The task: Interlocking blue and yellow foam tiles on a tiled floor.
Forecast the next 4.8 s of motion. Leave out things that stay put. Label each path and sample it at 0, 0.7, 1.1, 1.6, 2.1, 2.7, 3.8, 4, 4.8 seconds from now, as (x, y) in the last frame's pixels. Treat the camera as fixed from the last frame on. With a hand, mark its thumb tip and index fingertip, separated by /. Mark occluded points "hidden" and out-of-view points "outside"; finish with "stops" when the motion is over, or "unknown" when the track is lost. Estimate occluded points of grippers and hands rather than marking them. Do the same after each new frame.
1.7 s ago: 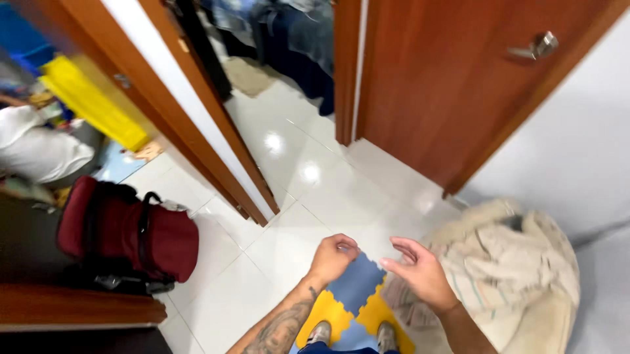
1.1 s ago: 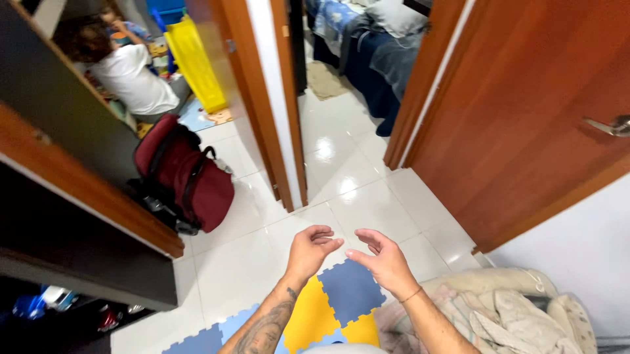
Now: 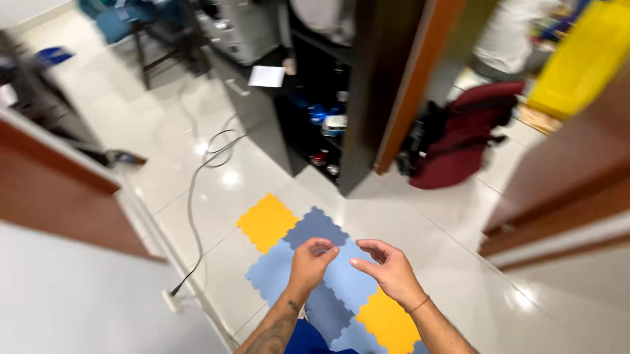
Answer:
black power cord: (205, 163) (205, 163) (205, 163) (205, 163) (205, 163) (205, 163) (151, 125) (143, 81) (85, 37)
white sheet of paper: (267, 76) (267, 76) (267, 76) (269, 58) (267, 62) (267, 62) (267, 62) (267, 62) hidden
left hand: (337, 250)/(332, 245) (244, 163)/(244, 164) (227, 122)/(226, 125) (221, 100)/(220, 105) (185, 150)/(185, 156) (173, 273)/(183, 275) (132, 158)/(139, 159) (17, 111)/(25, 111) (63, 20)/(76, 25)
right hand: (354, 262)/(357, 244) (262, 161)/(268, 156) (253, 92)/(256, 86) (265, 71)/(269, 65) (189, 138)/(191, 135) (161, 220)/(164, 222) (188, 173)/(187, 174) (207, 112)/(211, 118) (88, 38)/(89, 48)

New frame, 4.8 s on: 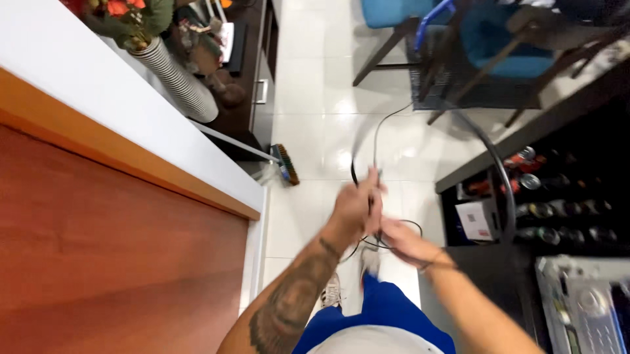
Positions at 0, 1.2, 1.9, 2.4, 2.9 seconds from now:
black power cord: (379, 221) (392, 3) outside outside outside
blue and black stick vacuum: (429, 22) (429, 22) (429, 22) outside outside
left hand: (371, 173)/(381, 194) outside outside outside outside
right hand: (382, 223)/(368, 223) outside outside outside outside

